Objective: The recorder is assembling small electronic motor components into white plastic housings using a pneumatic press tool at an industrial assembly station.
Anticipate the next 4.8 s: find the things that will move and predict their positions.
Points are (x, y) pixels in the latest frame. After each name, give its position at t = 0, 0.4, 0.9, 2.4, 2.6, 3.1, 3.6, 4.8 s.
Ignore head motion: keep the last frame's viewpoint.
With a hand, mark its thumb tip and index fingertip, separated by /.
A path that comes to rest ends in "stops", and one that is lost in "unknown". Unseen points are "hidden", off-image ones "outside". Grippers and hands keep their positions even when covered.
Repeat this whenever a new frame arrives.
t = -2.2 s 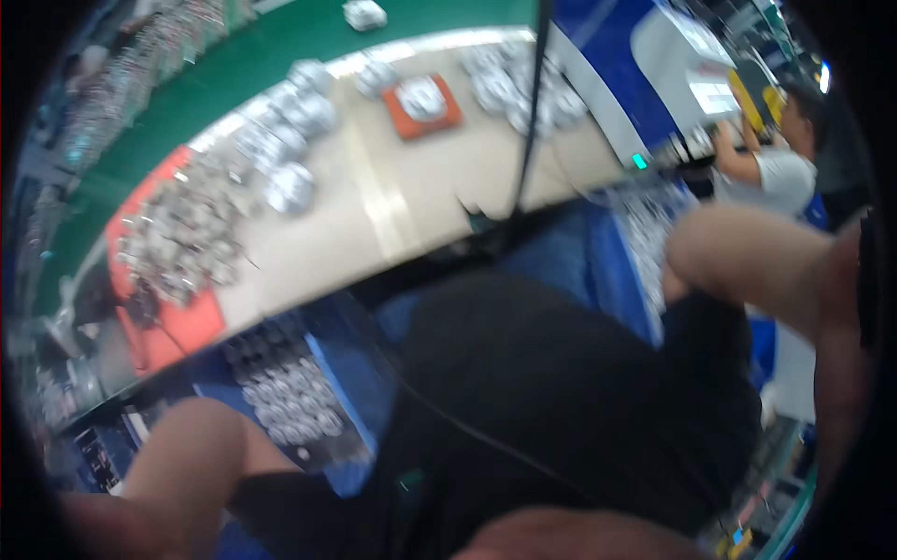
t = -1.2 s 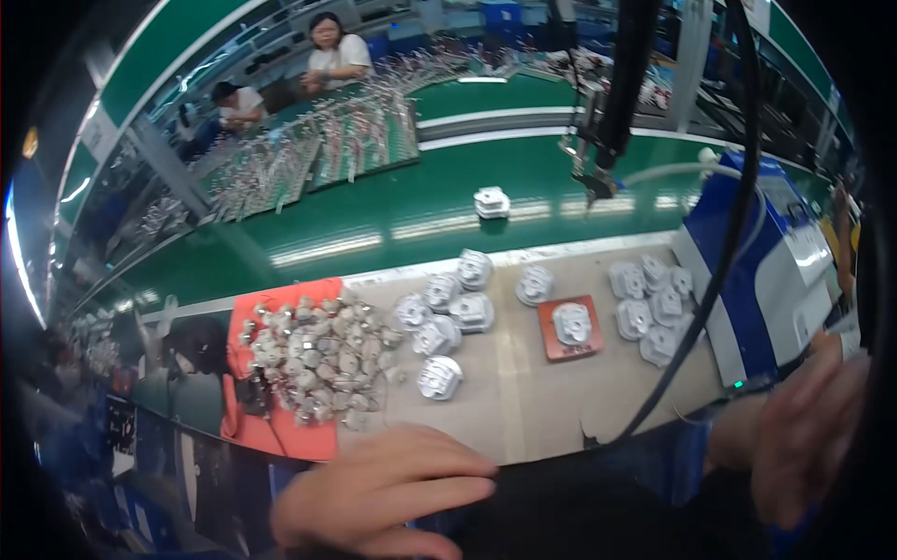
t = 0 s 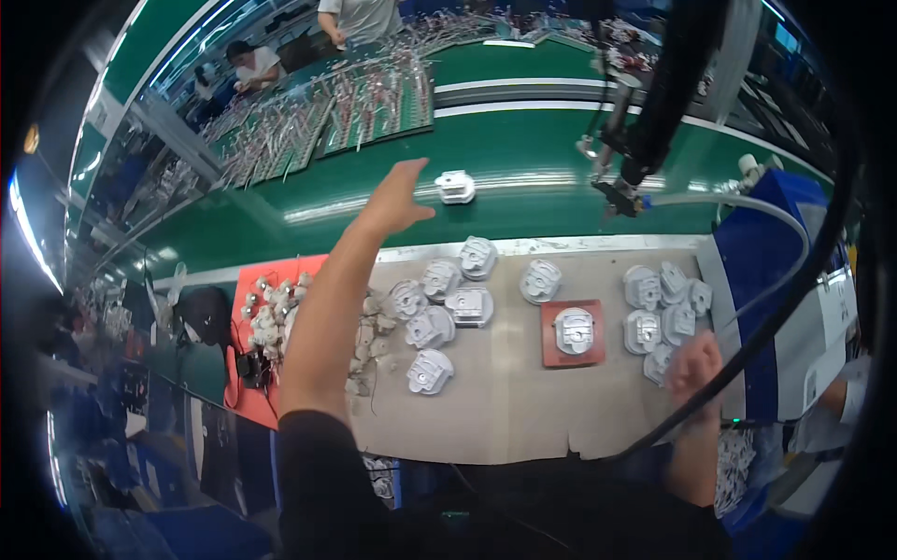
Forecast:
white plastic housing: (454, 186) (449, 181) (530, 347) (522, 392) stops
white plastic housing: hidden hidden hidden (701, 205) (696, 188) (657, 216) (607, 250) (609, 258)
small geared motor with wires: hidden hidden hidden (387, 306) (375, 297) (299, 292) (293, 275) (348, 255)
left hand: (430, 210)/(429, 171) (450, 201)/(449, 165) (539, 363)/(514, 312) (392, 320)/(382, 302) (376, 311)/(362, 290) (280, 299)/(291, 280) (272, 285)/(286, 260) (316, 261)/(338, 239)
right hand: (708, 372)/(702, 373) (632, 378)/(639, 376) (611, 384)/(624, 353) (662, 251)/(671, 235) (668, 197)/(689, 185) (655, 193)/(663, 174) (618, 277)/(595, 220) (560, 346)/(551, 326)

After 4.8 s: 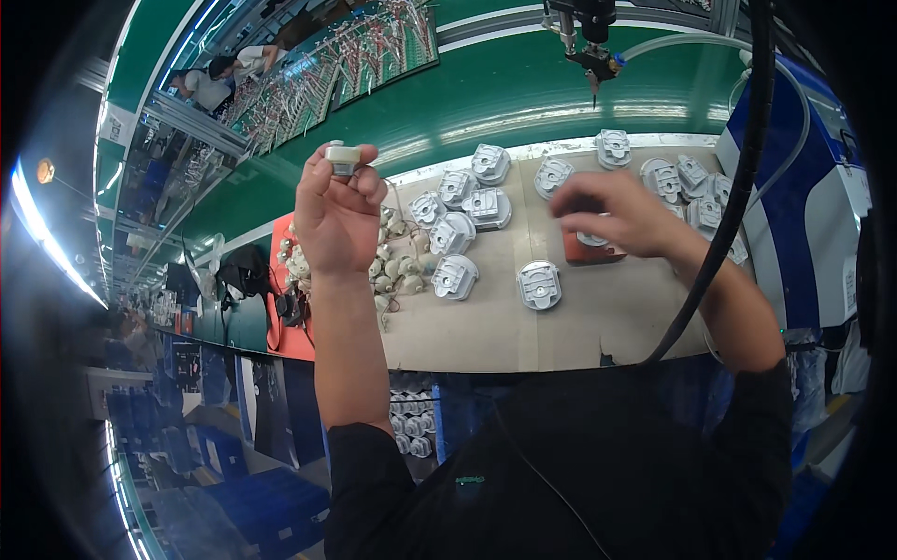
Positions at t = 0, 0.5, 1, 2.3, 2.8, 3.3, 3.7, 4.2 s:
small geared motor with wires: (342, 158) (359, 192) (369, 221) hidden (594, 210) stops
black pneumatic screwdriver: (593, 20) (593, 20) (593, 20) (593, 20) (593, 20) outside (666, 98) (642, 111)
left hand: (314, 168)/(331, 147) (337, 198)/(357, 181) (354, 223)/(362, 214) (591, 230)/(594, 210) stops
right hand: (567, 225)/(554, 206) (430, 249)/(435, 240) (456, 240)/(453, 224) (684, 314)/(691, 296) (713, 104)/(728, 58) outside (632, 47)/(652, 15) (613, 64)/(629, 27)

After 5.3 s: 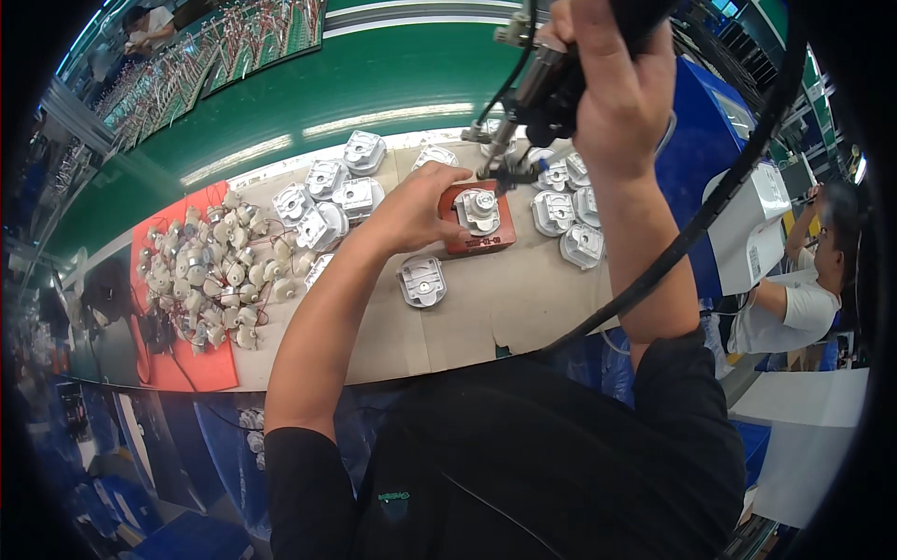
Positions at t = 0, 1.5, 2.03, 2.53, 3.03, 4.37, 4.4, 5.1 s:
white plastic housing: (478, 214) (478, 214) (483, 222) (406, 258) (203, 439) (342, 458) (340, 458) hidden
white plastic housing: (500, 139) (500, 139) (500, 141) (508, 135) (484, 206) (502, 191) (499, 194) (470, 214)
small geared motor with wires: (482, 204) (483, 208) (480, 214) (381, 261) (196, 450) (342, 462) (340, 463) hidden
black pneumatic screwdriver: (568, 81) outside stops
left hand: (465, 235)/(472, 176) (462, 220)/(488, 194) (468, 216)/(486, 200) (369, 279)/(377, 246) (198, 468)/(182, 454) (345, 463)/(336, 467) (344, 463)/(335, 468) (220, 439)/(213, 440)
right hand: outside (605, 38)/(617, 16) (520, 176)/(498, 123) (513, 156)/(511, 115) (504, 228)/(485, 177) (536, 195)/(500, 158) (535, 197)/(499, 160) (505, 239)/(474, 182)

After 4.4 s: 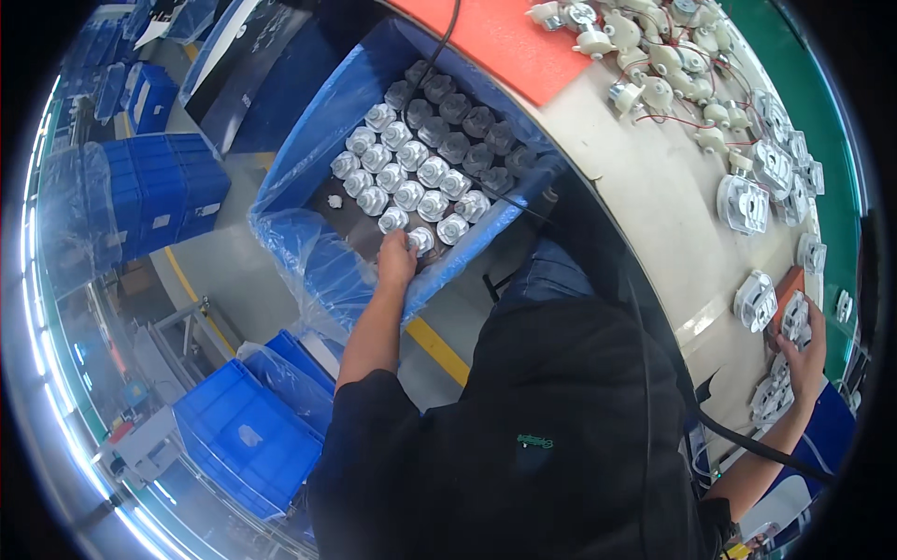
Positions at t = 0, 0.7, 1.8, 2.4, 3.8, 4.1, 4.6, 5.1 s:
white plastic housing: (844, 305) (844, 305) (844, 305) (844, 305) (844, 305) (844, 305) (844, 305) (784, 103)
small geared motor with wires: hidden hidden (680, 46) (744, 27) (803, 306) (793, 303) (793, 295) hidden
left hand: (416, 248)/(404, 243) (371, 118)/(356, 111) (665, 38)/(674, 31) (739, 41)/(736, 14) (797, 330)/(795, 306) (795, 315)/(792, 291) (789, 313)/(792, 288) (776, 329)/(787, 318)
right hand: (789, 343)/(808, 300) (768, 340)/(800, 294) (787, 372)/(813, 353) (775, 382)/(801, 363) (776, 369)/(801, 353) (792, 367)/(812, 352) (830, 236)/(840, 232) (810, 137)/(819, 115)

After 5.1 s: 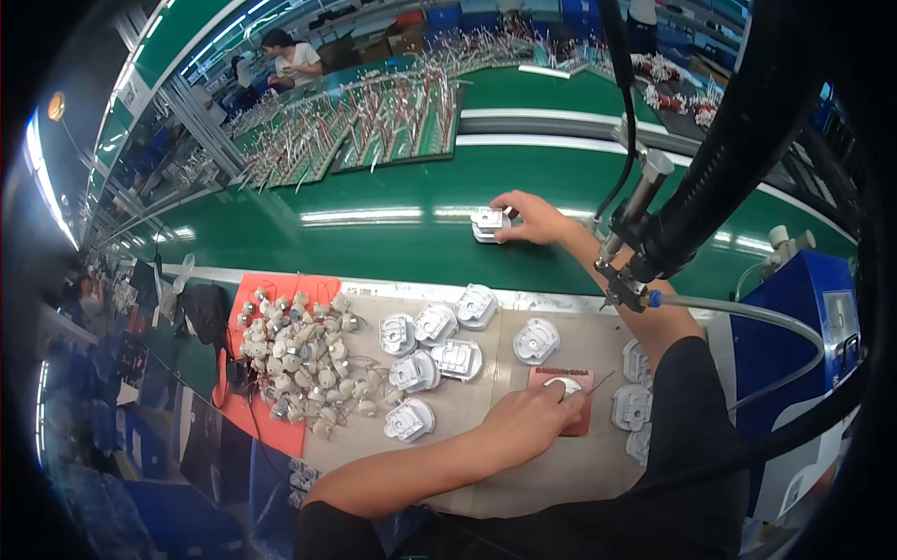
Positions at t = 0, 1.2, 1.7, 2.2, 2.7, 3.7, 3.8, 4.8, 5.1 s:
white plastic housing: (491, 224) (612, 326) (614, 333) stops
black pneumatic screwdriver: (708, 182) (708, 182) (708, 182) (708, 182) (602, 88) (708, 221) (689, 244) (627, 302) (627, 291)
left hand: (565, 418)/(573, 396) (554, 397)/(561, 377) (552, 393)/(561, 377) (550, 392)/(562, 371) (558, 396)/(570, 373) (555, 401)/(564, 376) (555, 399)/(564, 374) stops
right hand: (497, 237)/(493, 203) (631, 322)/(605, 291) (652, 280)/(650, 270) (699, 301)/(716, 286) (555, 73)/(640, 33) (801, 161)/(801, 129) (769, 145)/(764, 141) (630, 306)/(657, 273) (622, 305)/(648, 273)

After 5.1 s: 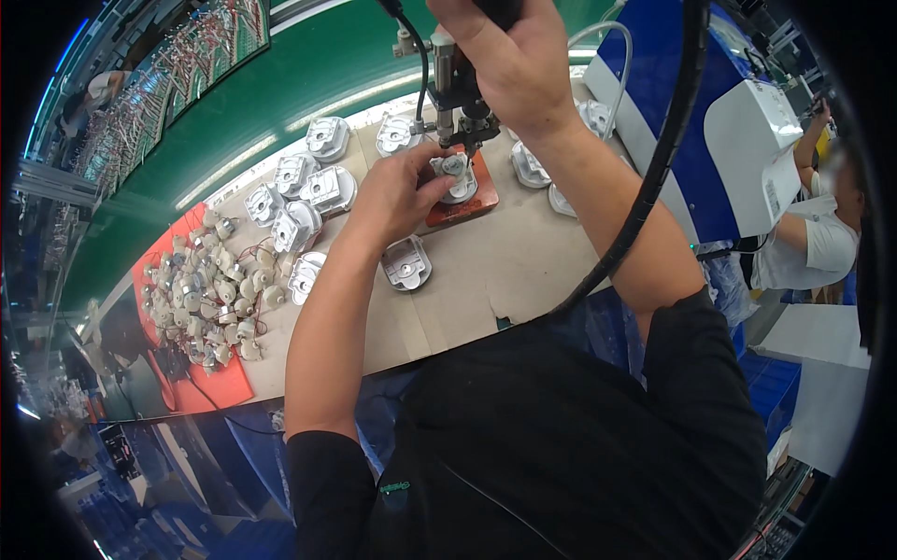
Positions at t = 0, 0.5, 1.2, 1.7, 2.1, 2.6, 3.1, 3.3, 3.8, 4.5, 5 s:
white plastic housing: (457, 182) (457, 182) (457, 182) (453, 183) (226, 396) (351, 482) (394, 440) (394, 436) hidden hidden hidden
white plastic housing: (466, 18) (466, 18) (466, 18) (466, 18) (466, 18) (466, 18) (466, 18) (466, 18) (466, 18) (466, 18) (399, 29)
small geared motor with wires: (453, 167) (458, 169) (458, 169) (446, 164) (216, 420) (349, 485) (392, 444) (391, 439) hidden hidden hidden
black pneumatic screwdriver: (476, 59) (447, 45) (435, 61) outside hidden hidden hidden hidden hidden outside outside
small white plastic piece: hidden hidden hidden hidden hidden (329, 476) (329, 476) (329, 476) hidden hidden (185, 341)
left hand: (447, 182)/(445, 156) (451, 203)/(438, 168) (447, 202)/(422, 184) (443, 197)/(429, 161) (241, 417)/(212, 407) (348, 481)/(355, 484) (396, 442)/(399, 444) (398, 433)/(401, 442) (335, 463)/(345, 460) (292, 512)/(291, 512) (206, 359)/(185, 329)
right hand: outside outside (384, 20)/outside unknown

